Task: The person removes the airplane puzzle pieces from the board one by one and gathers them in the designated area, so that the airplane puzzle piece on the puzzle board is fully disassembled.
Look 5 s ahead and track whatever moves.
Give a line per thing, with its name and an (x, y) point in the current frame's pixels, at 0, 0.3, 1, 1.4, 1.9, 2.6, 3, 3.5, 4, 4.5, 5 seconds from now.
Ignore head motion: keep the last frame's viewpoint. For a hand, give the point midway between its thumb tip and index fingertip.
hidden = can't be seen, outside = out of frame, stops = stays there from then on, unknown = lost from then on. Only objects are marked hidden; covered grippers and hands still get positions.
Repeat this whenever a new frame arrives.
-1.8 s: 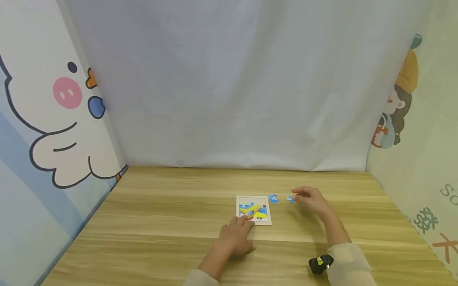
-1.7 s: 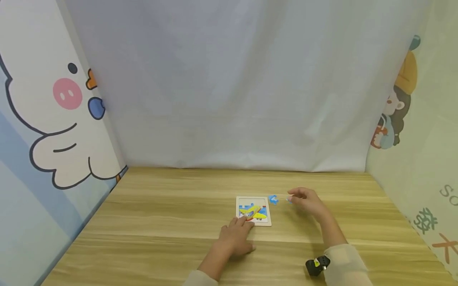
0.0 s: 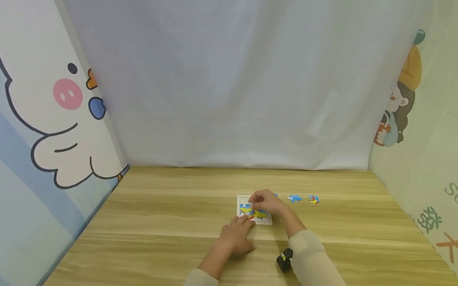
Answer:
blue puzzle piece with yellow wing: (245, 208) (245, 208) (245, 208) (245, 207) (244, 207) (244, 206) (250, 206) (255, 206) (268, 208) (278, 208) (279, 210)
right hand: (247, 201) (245, 203) (243, 204) (244, 204) (244, 203) (243, 201) (248, 200) (255, 200) (266, 201) (274, 200) (275, 201)

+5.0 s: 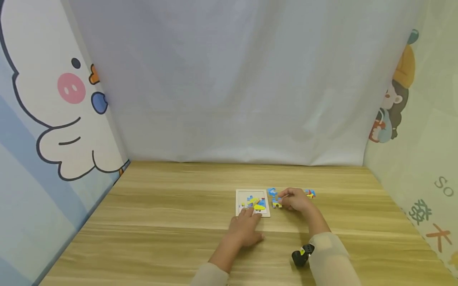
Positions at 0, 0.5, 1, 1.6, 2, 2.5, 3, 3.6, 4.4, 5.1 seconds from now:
right hand: (273, 195) (272, 197) (272, 198) (273, 194) (262, 192) (251, 194) (246, 198) (247, 198) (248, 191) (252, 190)

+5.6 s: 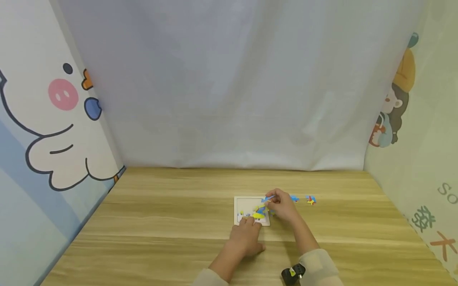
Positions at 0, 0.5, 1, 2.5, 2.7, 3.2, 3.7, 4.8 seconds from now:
yellow and blue fuselage puzzle piece: (266, 203) (278, 204) (290, 205) (296, 211) stops
right hand: (261, 196) (275, 196) (283, 196) (290, 201) (290, 197) (280, 196) (268, 199) (257, 206)

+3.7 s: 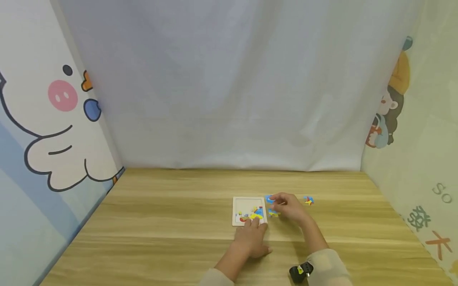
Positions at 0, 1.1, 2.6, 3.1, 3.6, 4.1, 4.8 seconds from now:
blue, yellow and red puzzle piece: (258, 211) (258, 211) (258, 210) (257, 208) (269, 209) (285, 209) (303, 210)
right hand: (266, 199) (256, 206) (258, 204) (257, 201) (266, 203) (281, 202) (299, 202)

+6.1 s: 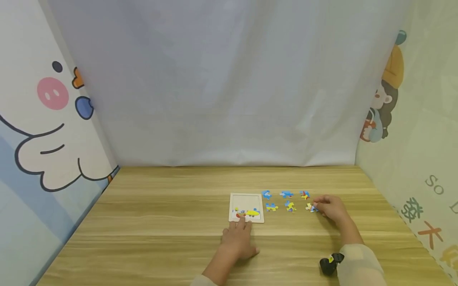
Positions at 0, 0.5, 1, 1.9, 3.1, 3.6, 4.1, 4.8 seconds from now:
right hand: (306, 200) (305, 201) (300, 195) (263, 194) (235, 201) (233, 205) (233, 206) (234, 201)

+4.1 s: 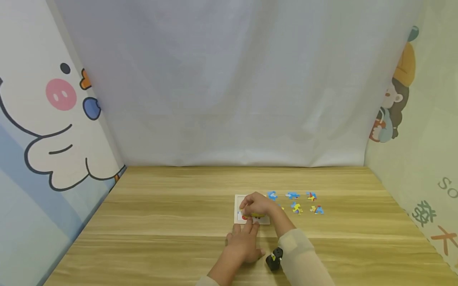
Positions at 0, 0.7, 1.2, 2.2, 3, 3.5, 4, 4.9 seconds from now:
white puzzle piece with red airplane nose: (243, 214) (242, 211) (246, 204) (271, 214) (281, 224) stops
left hand: (257, 231) (257, 232) (257, 232) (257, 231) (257, 231) (257, 231) (261, 233) (266, 233)
right hand: (238, 207) (240, 201) (243, 196) (268, 204) (276, 213) (276, 213) (274, 203) (250, 201)

